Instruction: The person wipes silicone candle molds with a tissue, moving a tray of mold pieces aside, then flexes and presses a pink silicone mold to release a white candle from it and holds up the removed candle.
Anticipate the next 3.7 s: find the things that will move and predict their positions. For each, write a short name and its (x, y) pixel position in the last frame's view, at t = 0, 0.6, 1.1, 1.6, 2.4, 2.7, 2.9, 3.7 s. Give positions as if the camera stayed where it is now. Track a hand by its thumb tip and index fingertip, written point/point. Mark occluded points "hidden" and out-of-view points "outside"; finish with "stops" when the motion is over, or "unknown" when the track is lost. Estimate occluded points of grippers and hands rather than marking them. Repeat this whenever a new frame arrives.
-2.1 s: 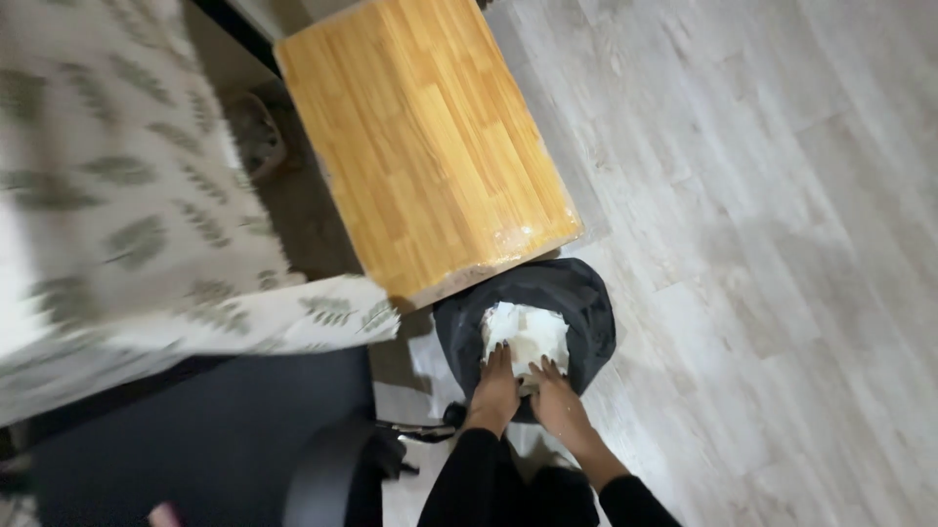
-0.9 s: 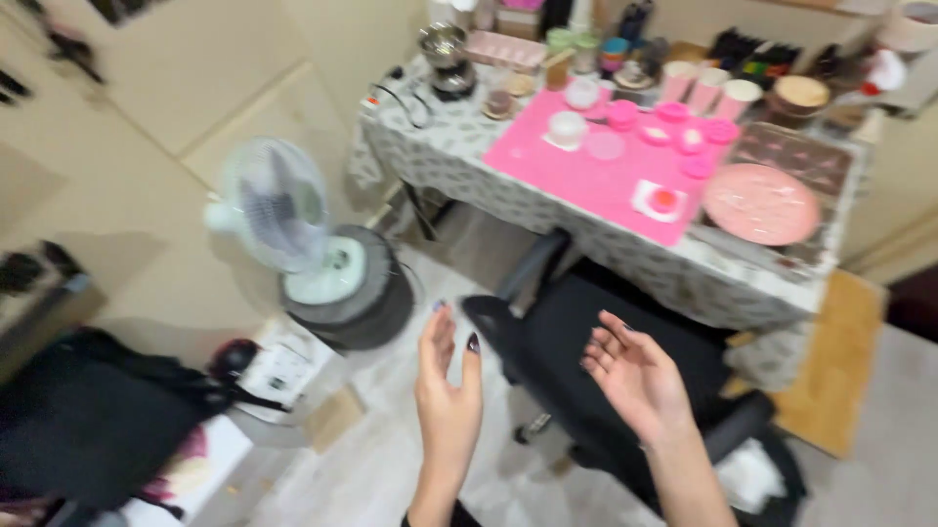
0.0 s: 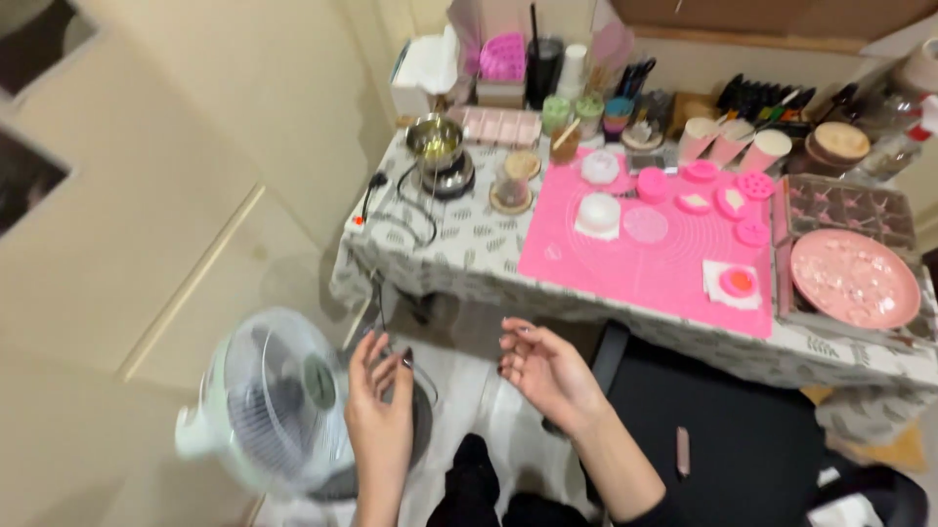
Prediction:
black office chair: (711, 432) (711, 432) (711, 432) (711, 432) (696, 436) (691, 444) (659, 463) (625, 455)
left hand: (405, 365)/(371, 334) (495, 171)/(497, 169) (533, 145)/(538, 126) (547, 131)/(561, 106) (540, 135)/(545, 116) (545, 139)/(554, 115) (544, 135)/(554, 110) (544, 119)/(549, 93)
right hand: (526, 333)/(507, 327) (598, 212)/(586, 206) (593, 212)/(603, 212) (578, 209)/(583, 208) (584, 346)/(617, 340) (569, 381)/(599, 387) (547, 437)/(566, 445) (682, 436)/(708, 438)

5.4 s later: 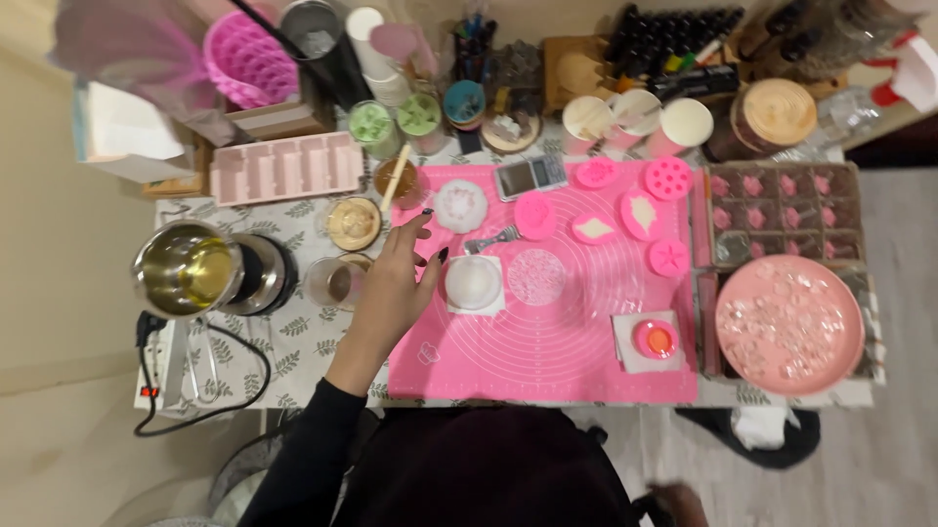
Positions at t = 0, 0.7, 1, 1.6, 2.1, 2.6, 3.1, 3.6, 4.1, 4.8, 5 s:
pink oval silicone mold: (592, 230) (592, 230) (592, 230) (599, 228) (561, 259) (375, 309) (295, 343) (278, 392) (301, 388) (317, 357) (322, 353)
white shell-shaped candle: (592, 228) (592, 228) (592, 228) (595, 228) (560, 257) (374, 311) (294, 345) (277, 395) (299, 389) (316, 358) (320, 354)
left hand: (442, 262)/(428, 217) (480, 282)/(481, 241) (431, 289)/(437, 257) (424, 329)/(409, 279) (450, 312)/(445, 279) (326, 334)/(324, 305) (225, 379)/(242, 349) (213, 415)/(238, 392) (252, 403)/(273, 393) (261, 374)/(284, 369) (260, 370)/(283, 364)
right hand: (648, 488)/(664, 510) (586, 376)/(599, 374) (526, 336)/(534, 327) (601, 250)/(607, 209) (535, 285)/(565, 244) (365, 320)/(361, 295) (274, 359)/(273, 342) (258, 403)/(261, 392) (284, 395)/(287, 390) (306, 360)/(304, 355) (307, 359)/(304, 352)

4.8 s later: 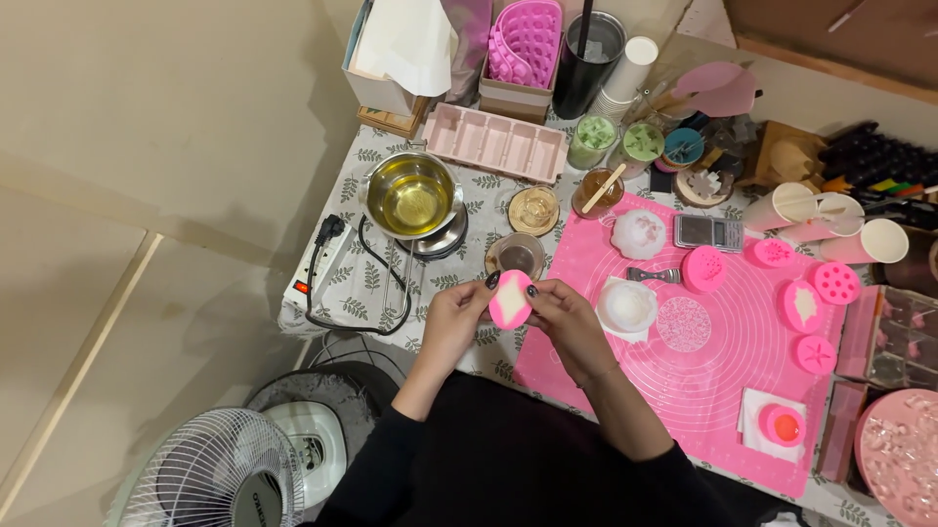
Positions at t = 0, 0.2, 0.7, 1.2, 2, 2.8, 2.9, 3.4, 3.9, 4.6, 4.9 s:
pink oval silicone mold: (510, 299) (523, 297) (531, 300) (533, 298) (537, 298) (536, 289) (536, 290) (546, 287) (554, 282) (571, 259) (567, 261)
white shell-shaped candle: (510, 299) (523, 297) (532, 300) (534, 298) (538, 298) (536, 287) (537, 288) (548, 285) (554, 279) (575, 256) (568, 257)
left hand: (490, 288)/(501, 294) (501, 283)/(510, 288) (521, 278)/(518, 281) (519, 274)/(519, 274) (518, 268)/(521, 274) (516, 266)/(528, 269) (517, 266)/(527, 266) (525, 269)/(538, 271) (531, 268)/(540, 271) (542, 266)/(555, 267) (536, 267)/(550, 271)
right hand: (536, 293)/(528, 290) (544, 293)/(535, 286) (547, 288)/(538, 280) (553, 285)/(540, 281) (557, 280)/(543, 288) (556, 274)/(540, 272) (557, 273)/(543, 271) (570, 277)/(559, 262) (578, 278)/(578, 260) (596, 262)/(598, 244) (587, 277)/(600, 230)

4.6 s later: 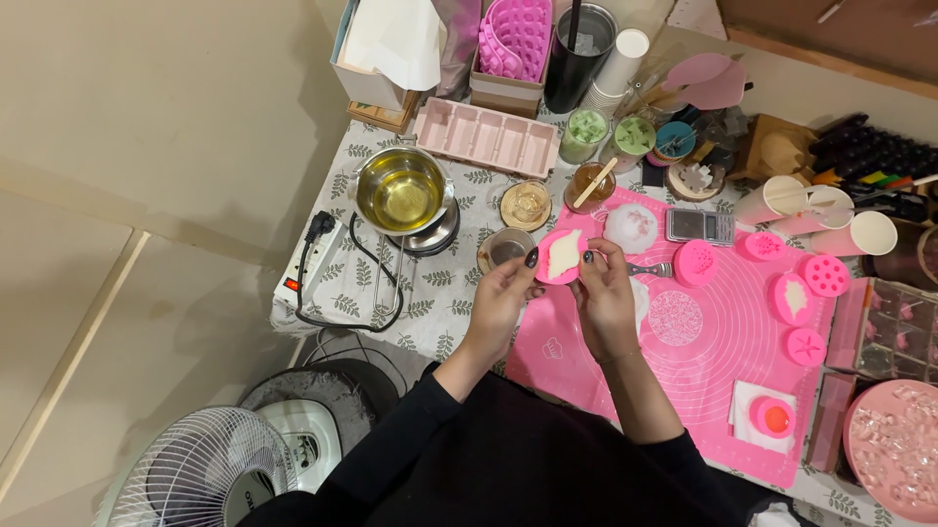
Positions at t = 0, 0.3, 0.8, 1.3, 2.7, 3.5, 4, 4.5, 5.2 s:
pink oval silicone mold: (560, 256) (556, 259) (558, 282) (541, 268) (575, 320) stops
white shell-shaped candle: (564, 253) (557, 254) (562, 278) (618, 248) (743, 265) (757, 256) (760, 261) (615, 201) (546, 237)
left hand: (531, 264)/(544, 264) (525, 265)/(539, 268) (534, 280)/(541, 282) (515, 275)/(529, 272) (680, 260)/(690, 229) (693, 256)/(716, 219) (704, 271)/(725, 228) (582, 217)/(590, 191) (511, 243)/(525, 226)
right hand: (585, 259)/(588, 241) (577, 275)/(589, 227) (583, 292)/(564, 267) (637, 269)/(616, 251) (798, 281)/(752, 238) (808, 292)/(784, 246) (805, 287)/(795, 249) (664, 274)/(660, 259) (597, 325)/(598, 312)

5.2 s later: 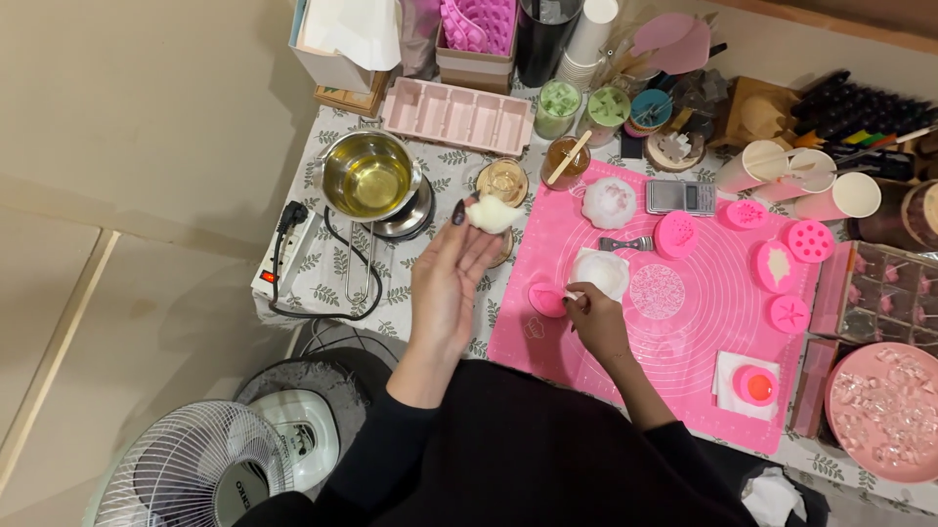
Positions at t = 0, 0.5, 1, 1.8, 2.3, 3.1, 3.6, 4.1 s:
pink oval silicone mold: (548, 300) (548, 300) (548, 300) (548, 300) (548, 300) (548, 300) (545, 292) (511, 266)
white shell-shaped candle: (492, 215) (540, 214) (537, 220) (396, 164) (366, 177) (376, 191) stops
left hand: (457, 223)/(474, 206) (502, 231)/(513, 207) (500, 230)/(512, 206) (378, 263)/(336, 250) (367, 261)/(350, 245) (361, 267)/(326, 237) (292, 225)/(248, 188) (468, 266)/(476, 245)
right hand: (566, 302)/(567, 289) (585, 232)/(567, 207) (563, 237)/(560, 213) (416, 159)/(416, 151) (376, 169)/(371, 164) (490, 201)/(509, 189) (542, 310)/(559, 281) (500, 289)/(534, 249)

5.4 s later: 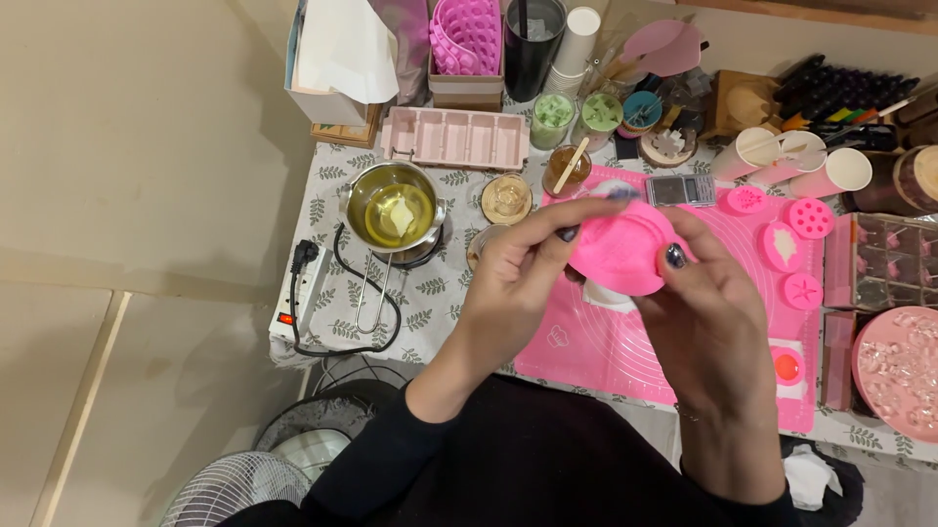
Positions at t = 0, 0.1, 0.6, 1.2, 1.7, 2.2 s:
pink oval silicone mold: (623, 249) (622, 248) (605, 241) (598, 233) (578, 238) (539, 245)
left hand: (571, 238)/(604, 202) (572, 235)/(611, 185) (625, 283)/(601, 169) (621, 289)/(595, 177) (599, 289)/(579, 182) (561, 287)/(544, 182)
right hand: (669, 258)/(649, 215) (665, 262)/(666, 221) (640, 250)/(625, 219) (649, 246)/(623, 247) (622, 248)/(601, 223) (572, 264)/(562, 215)

